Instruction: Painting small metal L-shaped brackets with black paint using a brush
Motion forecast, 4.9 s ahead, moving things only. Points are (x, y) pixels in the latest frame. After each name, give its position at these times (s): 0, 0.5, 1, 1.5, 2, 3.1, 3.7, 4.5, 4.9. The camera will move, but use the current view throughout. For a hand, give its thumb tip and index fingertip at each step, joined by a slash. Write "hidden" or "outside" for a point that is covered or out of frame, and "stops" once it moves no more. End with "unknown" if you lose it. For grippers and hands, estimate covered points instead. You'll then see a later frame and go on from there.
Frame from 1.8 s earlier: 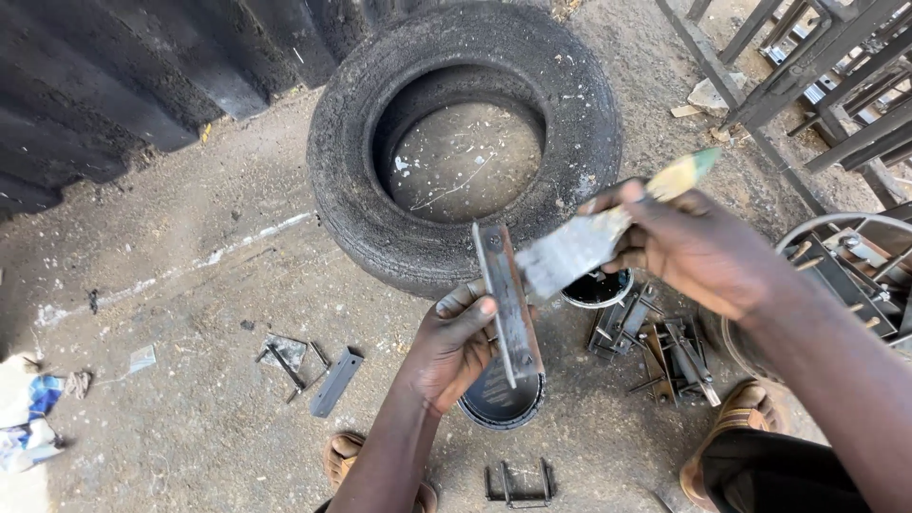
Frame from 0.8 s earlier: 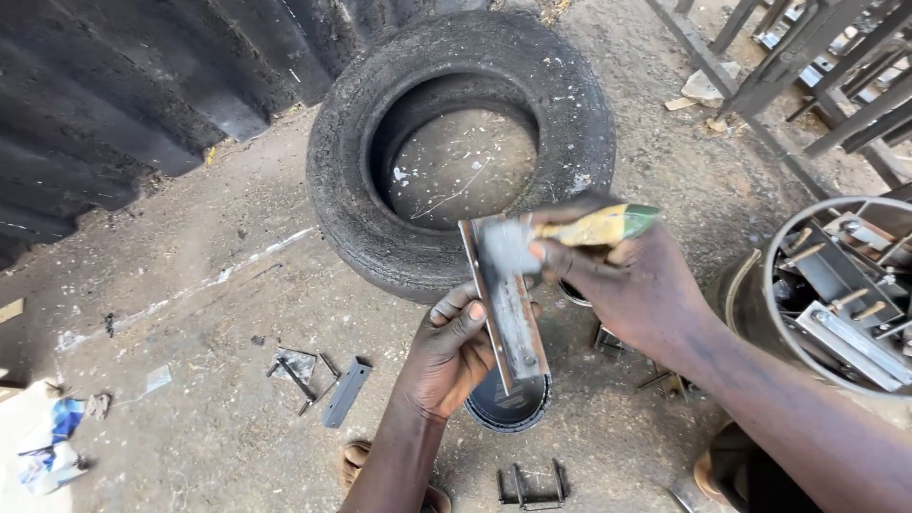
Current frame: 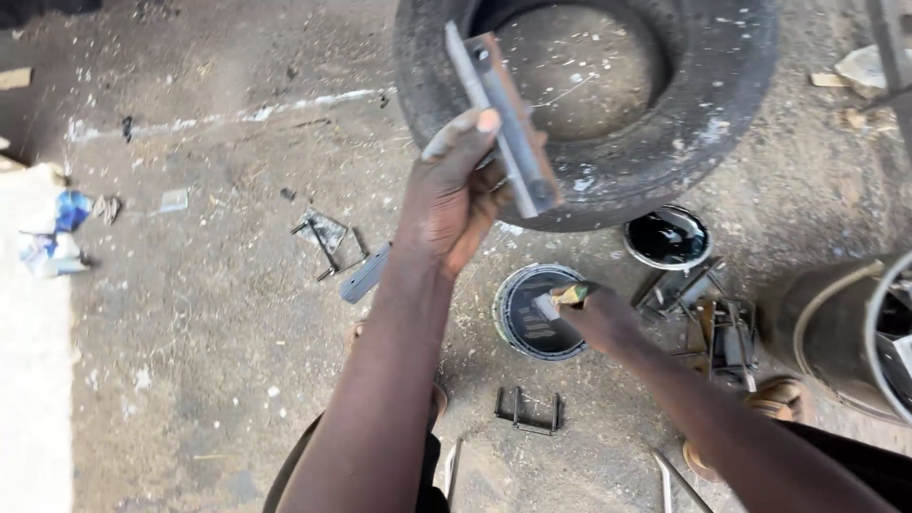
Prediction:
metal L-shaped bracket: (503, 123) (463, 112) (548, 153) (658, 254) (657, 252) (588, 130) (551, 120) (564, 129) (599, 146)
paintbrush with green-tipped wooden handle: (561, 299) (565, 299) (656, 245) (777, 185) (884, 130) (768, 193) (766, 202) (757, 210) (753, 199)
left hand: (492, 120)/(494, 110) (450, 123)/(459, 108) (528, 151)/(552, 135) (652, 235)/(658, 242) (647, 239)/(661, 230) (588, 159)/(588, 128) (544, 139)/(539, 112) (558, 143)/(564, 119) (574, 164)/(586, 134)
right hand: (567, 304)/(563, 301) (567, 310)/(569, 297) (669, 244)/(681, 234) (796, 172)/(770, 168) (866, 137)/(847, 121) (730, 211)/(758, 185) (728, 224)/(748, 197) (737, 227)/(752, 202) (722, 235)/(747, 181)

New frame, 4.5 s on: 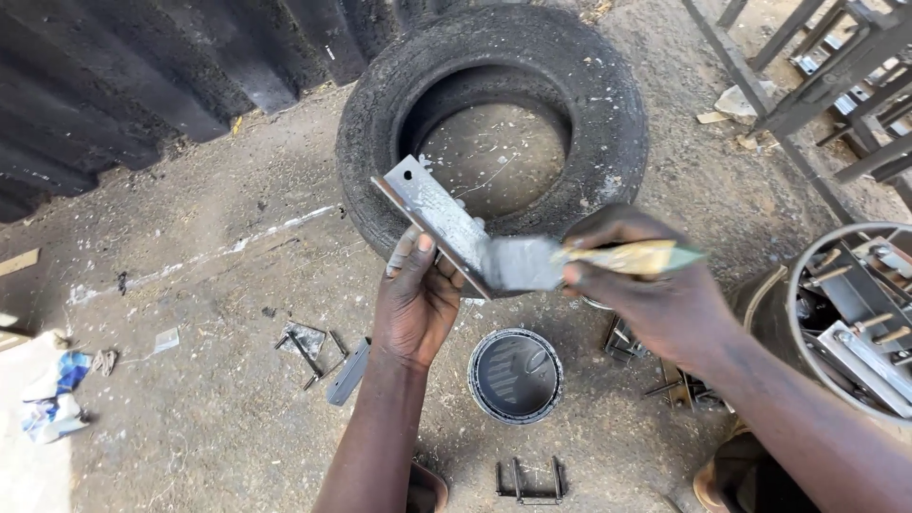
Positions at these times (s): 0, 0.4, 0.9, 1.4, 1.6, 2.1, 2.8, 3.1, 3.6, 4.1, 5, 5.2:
metal L-shaped bracket: (437, 227) (470, 232) (534, 282) (501, 269) (549, 323) (556, 318) (525, 294) (544, 299) (477, 254) (487, 254) (438, 240) (437, 238)
paintbrush with green-tipped wooden handle: (584, 261) (573, 254) (604, 238) (602, 283) (619, 226) (656, 193) (613, 235) (638, 203) (595, 251) (575, 253) (560, 292) (587, 262)
left hand: (433, 239)/(439, 218) (451, 251)/(461, 225) (510, 296)/(529, 257) (474, 276)/(491, 252) (514, 315)/(558, 288) (525, 317)/(566, 297) (500, 305)/(529, 275) (521, 309)/(542, 282) (457, 269)/(474, 233) (464, 269)/(479, 233) (424, 260)/(442, 213) (424, 262)/(439, 214)
right hand: (576, 277)/(578, 256) (564, 286)/(562, 243) (588, 259)/(578, 245) (604, 306)/(579, 268) (612, 247)/(597, 223) (643, 208)/(636, 178) (602, 248)/(589, 230) (616, 222)/(612, 191) (590, 275)/(576, 242) (573, 278)/(559, 242) (558, 307)/(544, 284) (578, 287)/(563, 262)

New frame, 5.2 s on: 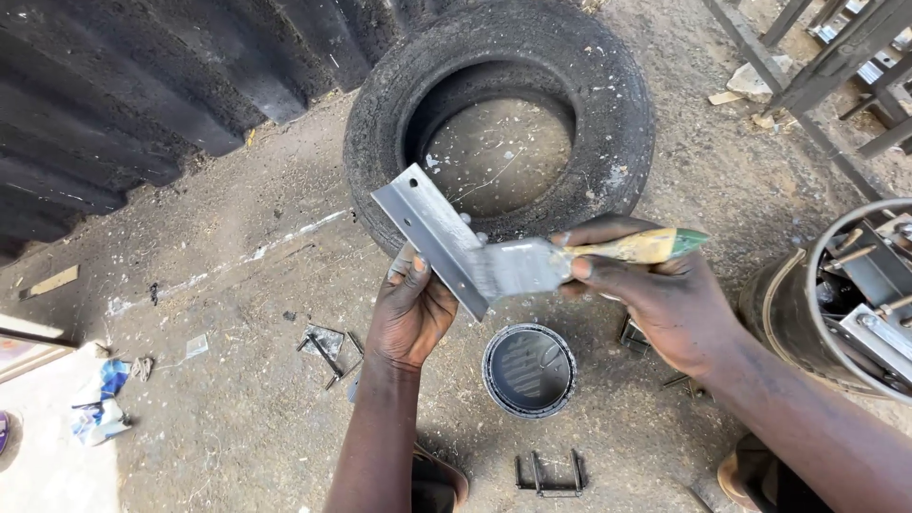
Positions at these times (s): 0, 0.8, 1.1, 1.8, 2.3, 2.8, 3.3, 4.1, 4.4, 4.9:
metal L-shaped bracket: (436, 239) (434, 238) (430, 239) (544, 292) (492, 267) (520, 293) (527, 308) (523, 297) (503, 287) (487, 270)
paintbrush with green-tipped wooden handle: (581, 256) (555, 285) (547, 293) (609, 209) (561, 312) (577, 292) (578, 268) (612, 218) (601, 220) (577, 251)
left hand: (423, 264)/(438, 216) (423, 264)/(434, 219) (417, 261)/(429, 214) (523, 303)/(537, 275) (482, 279)/(494, 255) (511, 304)/(515, 277) (538, 328)/(516, 320) (517, 325)/(496, 318) (505, 313)/(485, 301) (482, 271)/(481, 266)
right hand: (574, 282)/(557, 258) (558, 300)/(539, 274) (552, 312)/(536, 287) (594, 231)/(586, 200) (569, 326)/(540, 305) (581, 310)/(553, 289) (591, 276)/(575, 258) (603, 256)/(586, 234) (596, 252)/(583, 233) (578, 269)/(561, 238)

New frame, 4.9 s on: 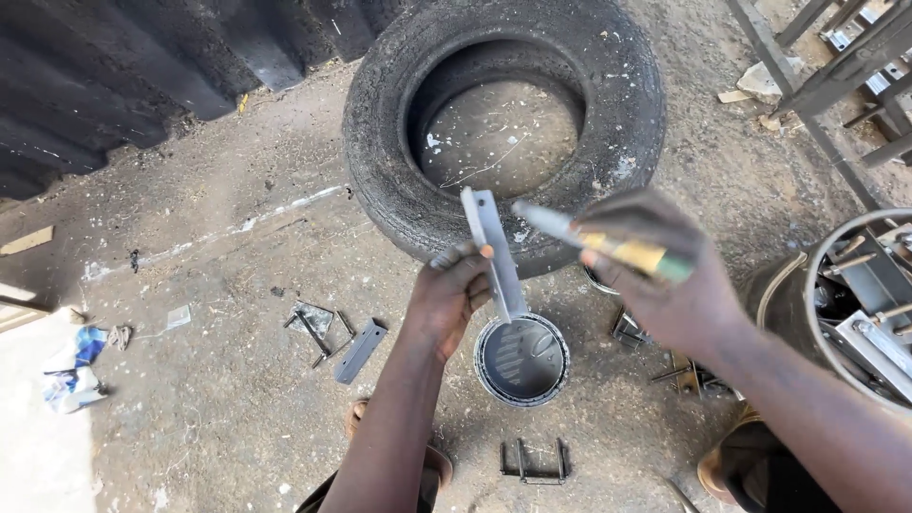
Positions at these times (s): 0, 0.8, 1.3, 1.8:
metal L-shaped bracket: (493, 255) (445, 235) (491, 245) (531, 286)
paintbrush with green-tipped wooden handle: (596, 241) (587, 265) (596, 250) (610, 230)
left hand: (488, 257)/(487, 251) (420, 229)/(436, 231) (469, 247)/(485, 239) (514, 287)/(526, 268)
right hand: (594, 260)/(580, 226) (584, 285)/(568, 256) (595, 261)/(581, 235) (611, 240)/(595, 218)

